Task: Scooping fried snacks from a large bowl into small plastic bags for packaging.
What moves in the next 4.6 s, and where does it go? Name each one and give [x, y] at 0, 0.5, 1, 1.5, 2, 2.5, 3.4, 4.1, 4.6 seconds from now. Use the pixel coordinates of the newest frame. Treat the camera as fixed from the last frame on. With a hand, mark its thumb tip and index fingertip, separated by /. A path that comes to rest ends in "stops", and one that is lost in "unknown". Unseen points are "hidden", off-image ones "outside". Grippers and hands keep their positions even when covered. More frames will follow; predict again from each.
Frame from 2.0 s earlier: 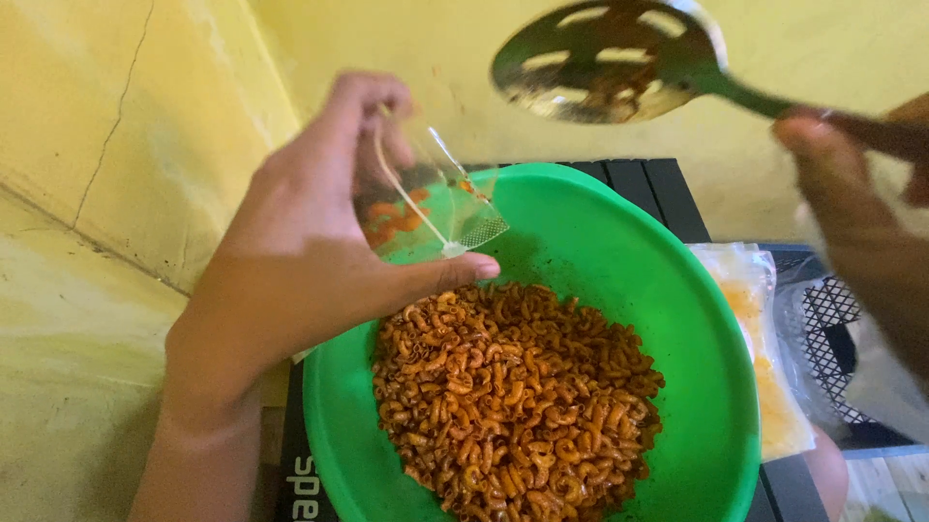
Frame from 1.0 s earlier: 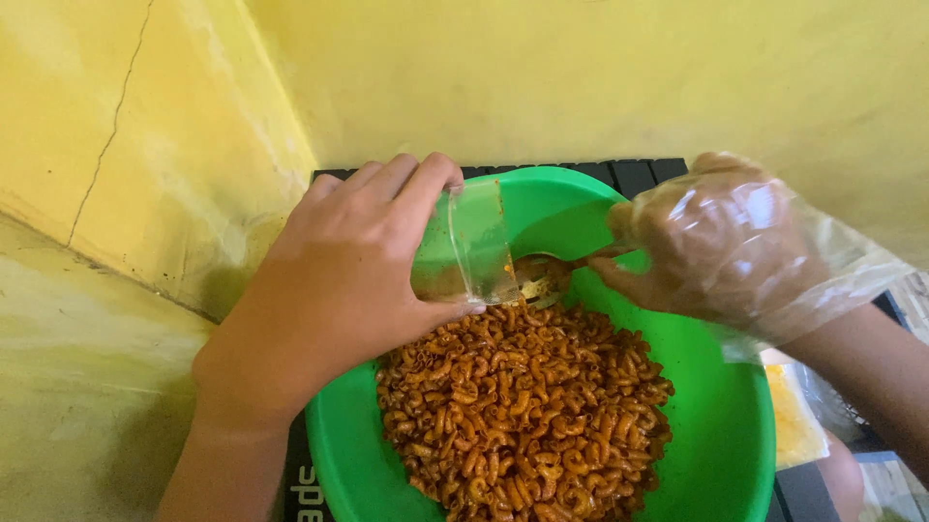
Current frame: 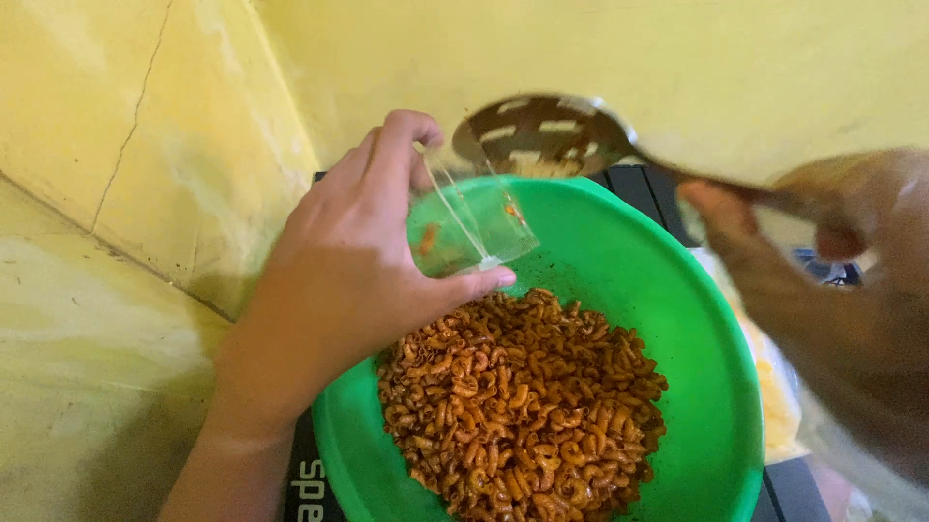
slotted metal spoon: [617, 145] [571, 247] [567, 267] [642, 201] [632, 118] [586, 372] [557, 261] [631, 237] [605, 182]
small clear zip bag: [453, 220] [436, 215] [440, 225] [458, 248] [439, 219] [432, 215] [438, 233] [450, 263] [460, 240]
left hand: [507, 289]/[442, 156] [483, 295]/[419, 156] [480, 303]/[428, 183] [486, 321]/[441, 193] [503, 280]/[420, 161] [485, 284]/[411, 168] [485, 301]/[419, 197] [476, 338]/[435, 204] [513, 305]/[435, 198]
right hand: [710, 188]/[800, 235] [609, 232]/[675, 244] [598, 260]/[631, 220] [705, 198]/[775, 218] [723, 160]/[753, 168] [634, 337]/[709, 316] [616, 233]/[643, 259] [674, 226]/[721, 212] [691, 195]/[751, 219]

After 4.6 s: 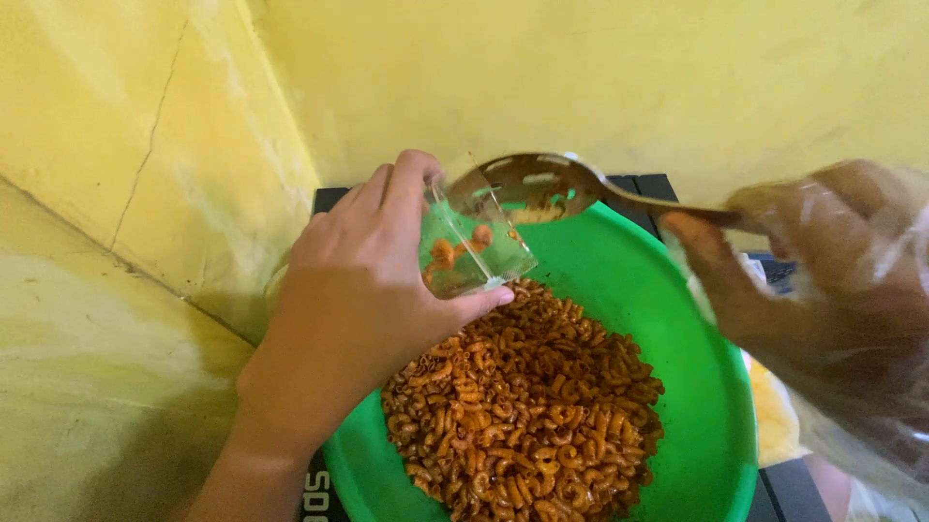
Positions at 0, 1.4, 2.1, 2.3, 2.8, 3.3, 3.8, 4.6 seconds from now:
slotted metal spoon: [598, 190] [583, 267] [605, 221] [627, 177] [562, 251] [555, 263] [633, 227] [586, 239]
small clear zip bag: [462, 246] [445, 272] [466, 251] [452, 238] [429, 246] [433, 254] [462, 273] [428, 234]
left hand: [513, 307]/[438, 207] [477, 349]/[435, 218] [508, 315]/[441, 208] [504, 303]/[429, 203] [483, 317]/[428, 195] [467, 322]/[425, 213] [473, 334]/[433, 211] [478, 302]/[402, 188]
right hand: [679, 200]/[735, 222] [620, 256]/[649, 243] [686, 244]/[747, 296] [711, 216]/[756, 236] [623, 236]/[656, 267] [587, 254]/[624, 246] [682, 227]/[739, 242] [633, 233]/[683, 226]

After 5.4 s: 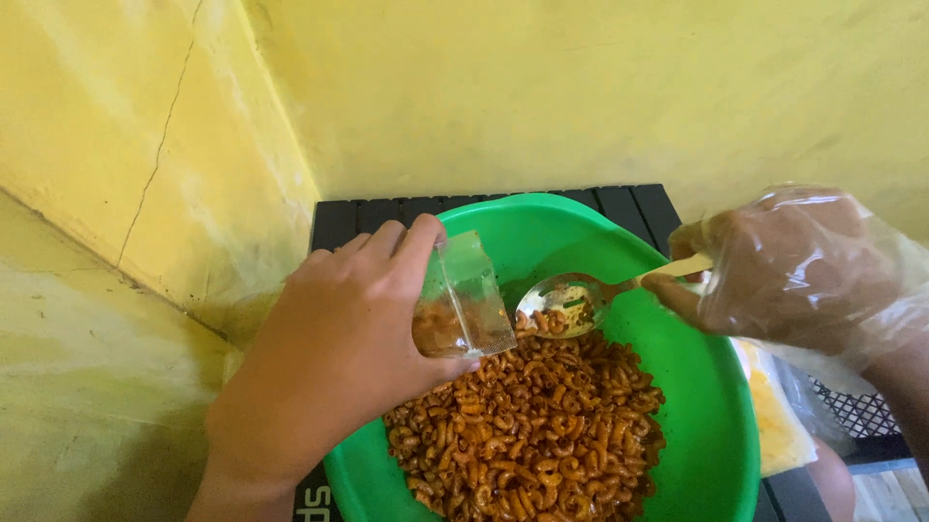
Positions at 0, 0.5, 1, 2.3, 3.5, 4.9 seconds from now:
slotted metal spoon: [604, 293] [616, 243] [650, 148] [616, 272] [583, 280] [605, 249]
small clear zip bag: [456, 302] [475, 285] [435, 245] [474, 307] [445, 267] [475, 277]
left hand: [477, 370]/[436, 251] [509, 344]/[451, 233] [493, 303]/[407, 188] [480, 355]/[459, 246] [493, 336]/[432, 187] [533, 338]/[451, 227]
right hand: [641, 284]/[675, 258] [682, 256]/[749, 287] [738, 199]/[761, 226] [656, 262]/[700, 258] [619, 272]/[658, 266] [680, 265]/[724, 298]

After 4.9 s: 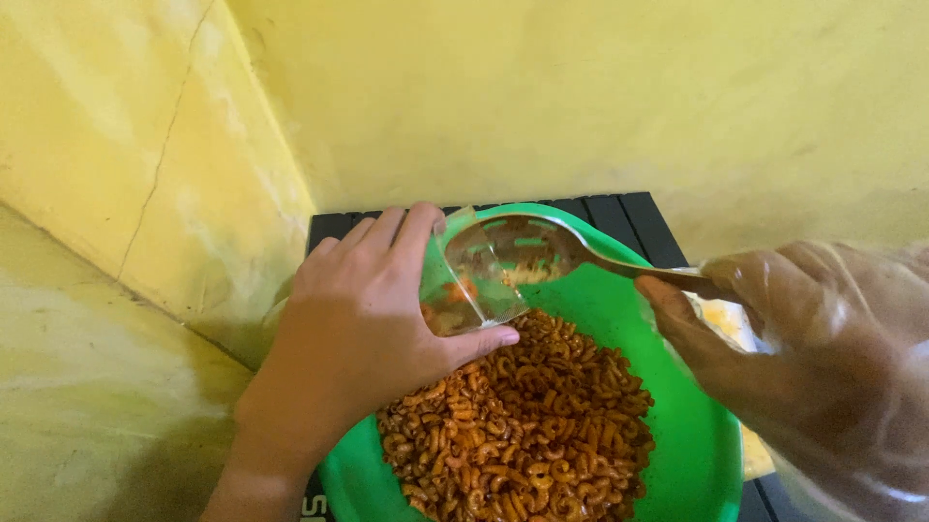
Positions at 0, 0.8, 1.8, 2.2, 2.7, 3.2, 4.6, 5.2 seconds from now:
slotted metal spoon: [585, 255] [550, 306] [555, 285] [558, 310] [567, 327] [582, 239] [567, 286] [593, 256]
small clear zip bag: [462, 284] [457, 309] [444, 305] [446, 311] [441, 323] [443, 308] [437, 321] [442, 311]
left hand: [518, 342]/[437, 237] [500, 377]/[449, 258] [492, 367]/[437, 257] [498, 376]/[434, 260] [490, 388]/[432, 266] [494, 361]/[435, 243] [489, 384]/[424, 276] [488, 366]/[427, 260]
right hand: [656, 269]/[698, 299] [583, 302]/[627, 302] [616, 209]/[581, 254] [611, 211]/[583, 264] [625, 211]/[603, 262] [798, 171]/[679, 207] [636, 171]/[610, 227] [806, 150]/[685, 205]

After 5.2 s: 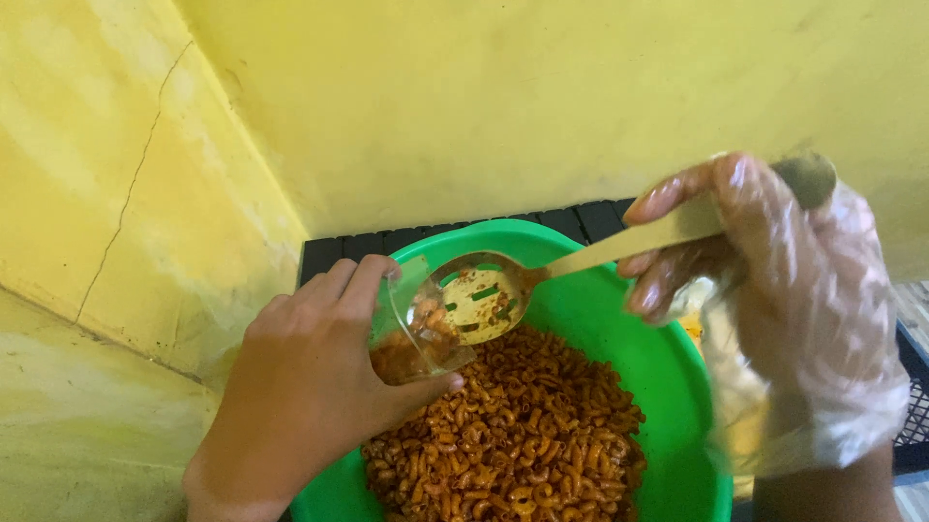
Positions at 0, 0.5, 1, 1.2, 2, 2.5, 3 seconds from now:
slotted metal spoon: [540, 274] [562, 217] [550, 254] [532, 280] [540, 303] [579, 254] [535, 222]
small clear zip bag: [412, 334] [357, 303] [374, 307] [379, 313] [396, 329] [420, 344] [376, 305]
left hand: [461, 388]/[396, 283] [436, 340]/[369, 251] [441, 359]/[360, 237] [449, 365]/[377, 248] [451, 381]/[388, 279] [466, 398]/[406, 296] [443, 346]/[374, 246]
right hand: [730, 157]/[635, 217] [881, 287]/[776, 222] [662, 168]/[609, 213] [566, 240]/[543, 267] [589, 196]/[569, 252] [726, 121]/[675, 189] [850, 218]/[693, 229]

